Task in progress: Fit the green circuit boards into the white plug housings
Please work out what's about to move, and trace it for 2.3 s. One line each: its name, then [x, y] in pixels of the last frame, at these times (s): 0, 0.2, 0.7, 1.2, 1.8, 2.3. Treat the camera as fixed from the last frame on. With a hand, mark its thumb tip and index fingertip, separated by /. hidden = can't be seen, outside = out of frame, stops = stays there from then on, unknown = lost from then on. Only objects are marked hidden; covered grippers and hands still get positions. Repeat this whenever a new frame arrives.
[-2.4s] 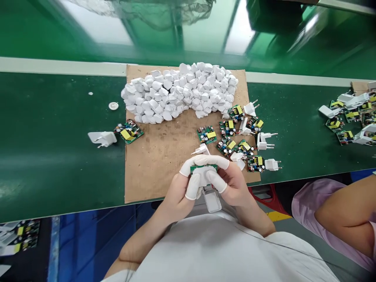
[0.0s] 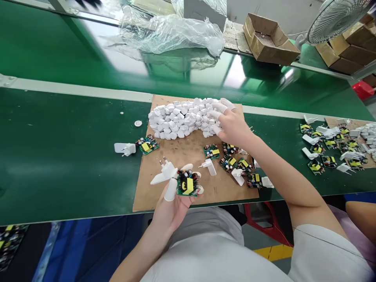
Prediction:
green circuit board with wired white plug: [187, 183] [191, 182] [193, 182] [193, 182] [193, 180] [195, 177]
left hand: [174, 175]/[184, 163] [177, 172]/[186, 161] [189, 172]/[194, 162] [191, 177]/[190, 163] [197, 177]/[192, 163] [190, 172]/[194, 165]
right hand: [217, 128]/[206, 115] [225, 131]/[217, 116] [228, 136]/[216, 126] [229, 133]/[213, 120] [229, 121]/[223, 121] [227, 129]/[222, 129]

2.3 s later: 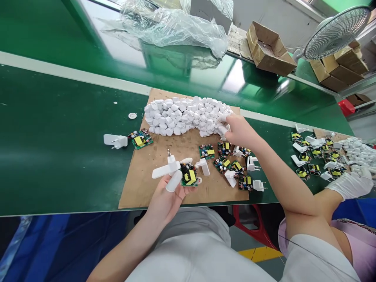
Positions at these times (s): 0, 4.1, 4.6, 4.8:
green circuit board with wired white plug: [189, 175] [207, 183] [207, 185] [206, 186]
white putty piece: [222, 128] hidden [198, 191] [198, 192]
left hand: [184, 170]/[188, 163] [197, 180]/[197, 172] unknown
right hand: [223, 130]/[219, 130] [195, 202]/[195, 195] [190, 206]/[200, 179] [192, 206]/[200, 177]

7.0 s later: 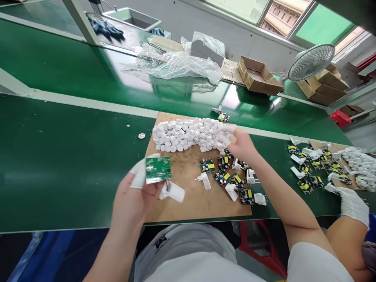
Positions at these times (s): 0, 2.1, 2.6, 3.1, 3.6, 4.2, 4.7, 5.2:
green circuit board with wired white plug: [158, 169] hidden hidden [207, 188] [211, 184] [217, 193] stops
white putty piece: [224, 139] hidden hidden [205, 196] [212, 188] [216, 197] [214, 193] [214, 194]

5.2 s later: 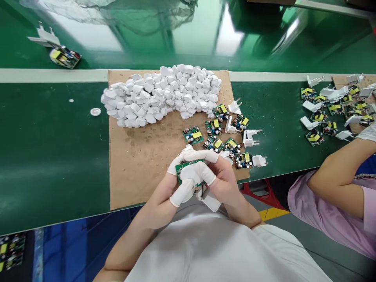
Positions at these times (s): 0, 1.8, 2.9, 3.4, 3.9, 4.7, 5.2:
right hand: [194, 166]/[183, 163] [188, 179]/[182, 166] [194, 172]/[180, 173] [191, 176]/[181, 168] [191, 180]/[181, 161] [197, 167]/[187, 158] [192, 184]/[182, 161]

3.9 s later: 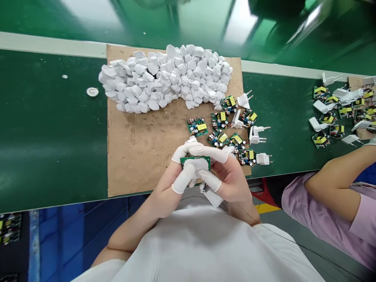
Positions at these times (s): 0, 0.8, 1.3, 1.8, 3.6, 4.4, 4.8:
right hand: [196, 174]/[186, 152] [204, 161]/[192, 150] [197, 178]/[187, 152] [192, 169]/[186, 156] [192, 162]/[188, 158] [194, 168]/[190, 152] [199, 178]/[181, 164]

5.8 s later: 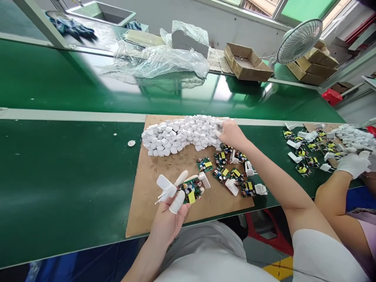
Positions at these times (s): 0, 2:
green circuit board with wired white plug: [191, 190] [202, 196]
left hand: [185, 189]/[181, 176] [203, 197]/[193, 186]
right hand: [218, 132]/[215, 129] [218, 203]/[221, 199]

